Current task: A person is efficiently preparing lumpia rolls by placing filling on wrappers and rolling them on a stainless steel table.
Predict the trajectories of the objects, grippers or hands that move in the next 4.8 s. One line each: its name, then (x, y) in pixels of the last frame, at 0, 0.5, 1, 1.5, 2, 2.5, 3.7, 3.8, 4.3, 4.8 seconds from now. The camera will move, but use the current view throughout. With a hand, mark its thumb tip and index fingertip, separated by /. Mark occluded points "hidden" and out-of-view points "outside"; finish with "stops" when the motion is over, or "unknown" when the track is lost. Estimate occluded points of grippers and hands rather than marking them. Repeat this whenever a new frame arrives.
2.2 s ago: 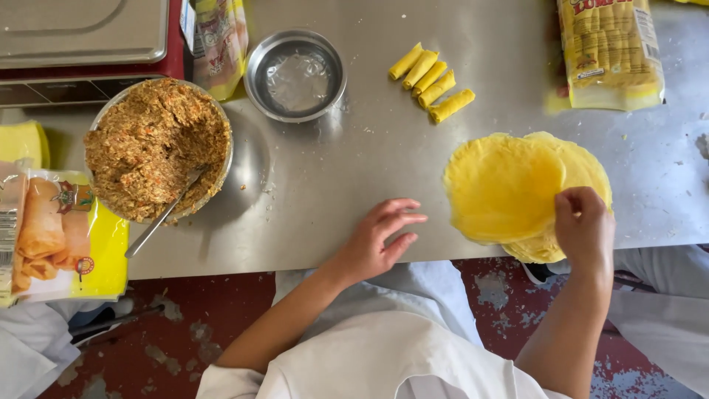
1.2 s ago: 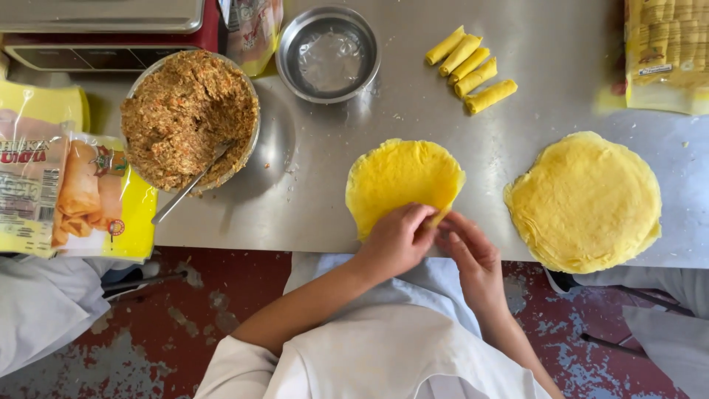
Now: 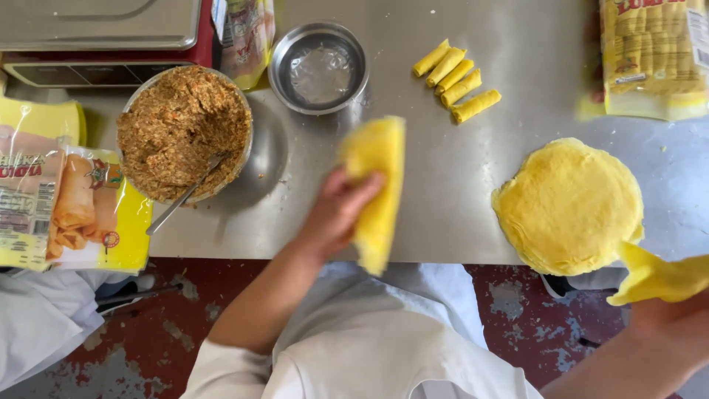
yellow lumpia wrapper: (377, 188) (529, 242) (401, 211) (361, 209) (360, 212) (359, 210) (353, 196) (348, 191) (358, 185) (372, 186)
metal fork: (183, 197) (183, 197) (183, 197) (181, 196) (171, 168) (185, 169) (203, 178) (187, 195) stops
left hand: (376, 178)/(378, 171) (513, 261)/(531, 232) (343, 208)/(364, 199) (177, 221)/(170, 219) (140, 204)/(150, 189) (164, 198)/(166, 190) (215, 200)/(217, 189) (290, 207)/(290, 198) (325, 217)/(327, 195) (354, 216)/(360, 203)
right hand: outside (543, 268)/(550, 236) (420, 221)/(416, 212) (385, 255)/(377, 253) (382, 258)/(376, 255) (380, 256)/(374, 253) (378, 192)/(374, 184) (362, 203)/(358, 198) (381, 213)/(369, 207) (394, 218)/(389, 207)

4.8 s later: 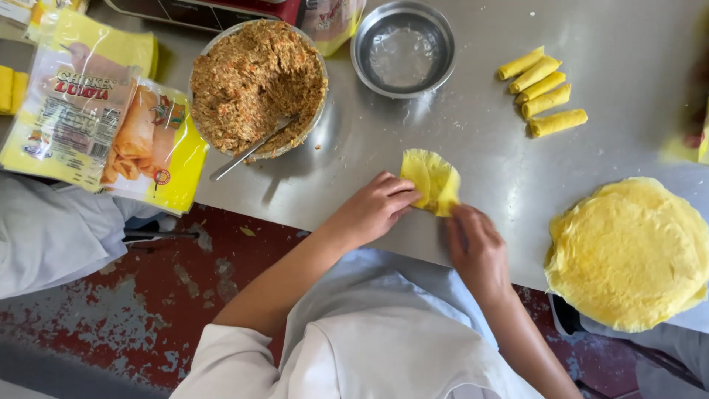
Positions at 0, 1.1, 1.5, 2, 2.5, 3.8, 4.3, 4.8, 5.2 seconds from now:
yellow lumpia wrapper: (430, 183) (430, 210) (430, 205) (427, 200) (427, 190) (562, 112) stops
yellow lumpia wrapper: hidden hidden hidden hidden hidden hidden (617, 252) (571, 176) (446, 206)
left hand: (410, 210)/(420, 198) (428, 211)/(449, 180) (422, 242)/(433, 214) (413, 215)/(420, 204) (407, 199)/(407, 194) (427, 183)/(422, 165) (430, 182)/(425, 168) (417, 177)/(420, 165) (461, 248)/(467, 239)
right hand: (451, 221)/(450, 209) (417, 249)/(423, 225) (440, 245)/(450, 208) (442, 224)/(444, 210) (448, 204)/(438, 196) (609, 108)/(639, 94) (668, 278)/(670, 278) (592, 247)/(601, 245) (481, 261)/(496, 250)

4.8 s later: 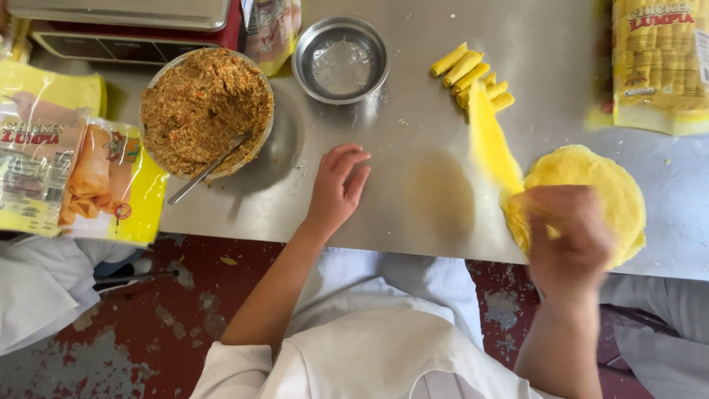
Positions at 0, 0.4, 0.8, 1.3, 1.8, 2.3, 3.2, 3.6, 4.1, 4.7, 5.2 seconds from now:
yellow lumpia wrapper: (493, 144) (399, 193) (401, 195) (399, 192) (432, 181) (434, 179) (387, 185) (387, 185) (386, 187) (412, 195) (337, 166)
yellow lumpia wrapper: hidden hidden hidden hidden hidden hidden hidden hidden hidden (442, 196) (576, 190)
left hand: (365, 169)/(367, 158) (417, 229)/(421, 220) (430, 233)/(427, 228) (424, 225)/(423, 221) (397, 196)/(402, 183) (402, 213)/(407, 202) (417, 216)/(416, 214) (417, 218)/(416, 216) (406, 207)/(406, 205) (385, 192)/(392, 182) (354, 186)/(353, 181)
right hand: (522, 205)/(527, 200) (439, 239)/(451, 226) (435, 240)/(448, 220) (428, 234)/(434, 220) (482, 190)/(476, 181) (440, 226)/(446, 210) (439, 221)/(441, 206) (426, 219)/(432, 204) (433, 210)/(430, 198) (459, 184)/(453, 184) (595, 203)/(619, 198)

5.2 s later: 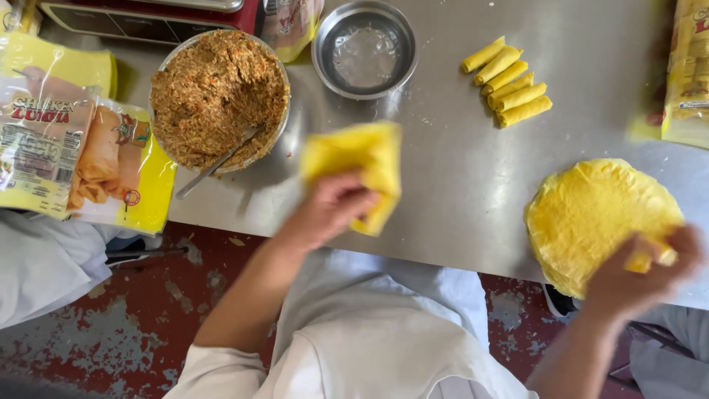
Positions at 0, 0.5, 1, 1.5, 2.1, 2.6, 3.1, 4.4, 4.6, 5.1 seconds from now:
yellow lumpia wrapper: (354, 172) (419, 185) (419, 183) (415, 191) (422, 203) (408, 207) (448, 239) (379, 252) (406, 263) (411, 181)
yellow lumpia wrapper: hidden hidden hidden hidden (452, 220) (487, 220) (487, 253) (582, 226) stops
left hand: (371, 195)/(370, 189) (430, 226)/(429, 191) (430, 222)/(429, 207) (416, 208)/(425, 197) (414, 194)/(411, 190) (374, 170)/(378, 181) (448, 221)/(442, 176) (353, 225)/(408, 202) (378, 265)/(405, 205) (362, 183)/(366, 179)
right hand: (634, 231)/(664, 232) (437, 234)/(442, 225) (441, 228)/(447, 219) (461, 236)/(462, 211) (473, 219)/(462, 212) (534, 202)/(529, 203) (510, 235)/(494, 234) (393, 265)/(379, 255) (401, 258)/(384, 253) (448, 189)/(445, 179)

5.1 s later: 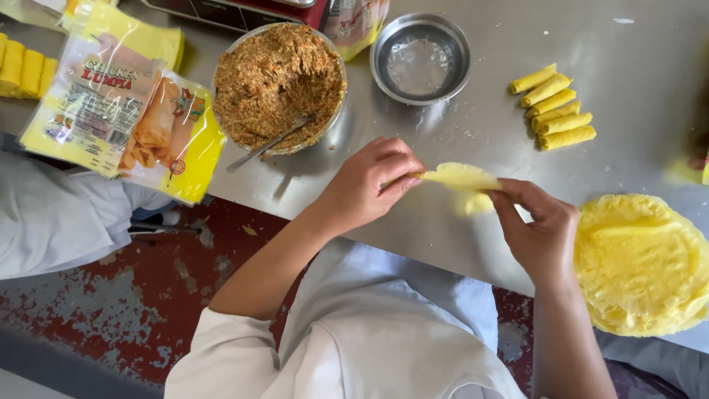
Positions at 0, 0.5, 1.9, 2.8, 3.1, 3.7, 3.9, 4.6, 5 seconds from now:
yellow lumpia wrapper: (462, 183) (437, 206) (424, 202) (424, 201) (428, 205) (429, 190) (422, 186) (433, 185) (445, 187)
metal fork: (269, 144) (269, 144) (268, 101) (359, 188) (376, 212) (279, 132) (268, 149) stops
left hand: (417, 178)/(421, 174) (423, 180)/(430, 179) (244, 116)/(254, 110) (328, 199)/(334, 190) (354, 212)/(356, 217) (264, 152)/(271, 150) (367, 180)/(372, 172) (389, 199)/(399, 190) (420, 213)/(433, 203)
right hand: (495, 196)/(493, 187) (449, 248)/(443, 241) (438, 253)/(436, 246) (438, 248)/(438, 246) (445, 250)/(442, 250) (459, 225)/(440, 224) (455, 201)/(438, 196) (435, 215)/(430, 201) (461, 222)/(462, 215)

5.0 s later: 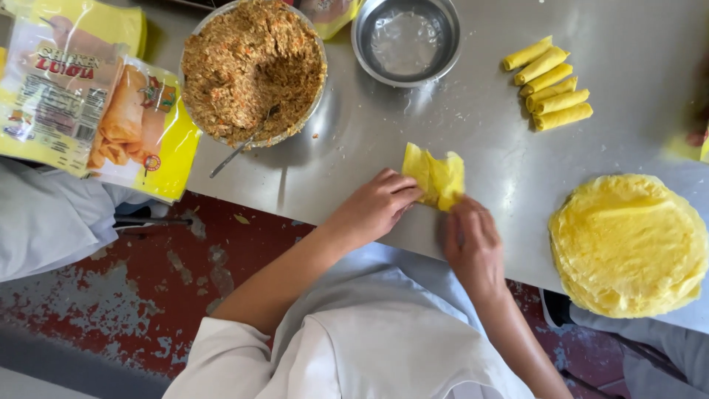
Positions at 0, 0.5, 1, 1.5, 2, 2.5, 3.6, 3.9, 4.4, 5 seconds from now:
yellow lumpia wrapper: (433, 177) (422, 197) (427, 197) (430, 194) (430, 190) (433, 189) (464, 174) (560, 131) (565, 136) (565, 136)
yellow lumpia wrapper: (626, 233) (626, 233) (626, 233) (626, 233) (626, 233) (626, 233) (626, 233) (626, 233) (624, 234) (467, 219)
left hand: (408, 206)/(422, 195) (430, 124)/(424, 94) (414, 197)/(432, 166) (411, 230)/(425, 211) (416, 213)/(430, 192) (411, 184)/(421, 183) (418, 196)/(445, 199) (417, 198)/(434, 195) (430, 196)/(441, 193) (433, 194)/(450, 182)
right hand: (451, 214)/(452, 207) (423, 227)/(413, 216) (414, 232)/(412, 219) (444, 228)/(444, 210) (440, 214)/(443, 197) (447, 196)/(437, 194) (484, 173)/(478, 158) (586, 117)/(603, 110) (598, 228)/(599, 224) (508, 221)/(497, 219)

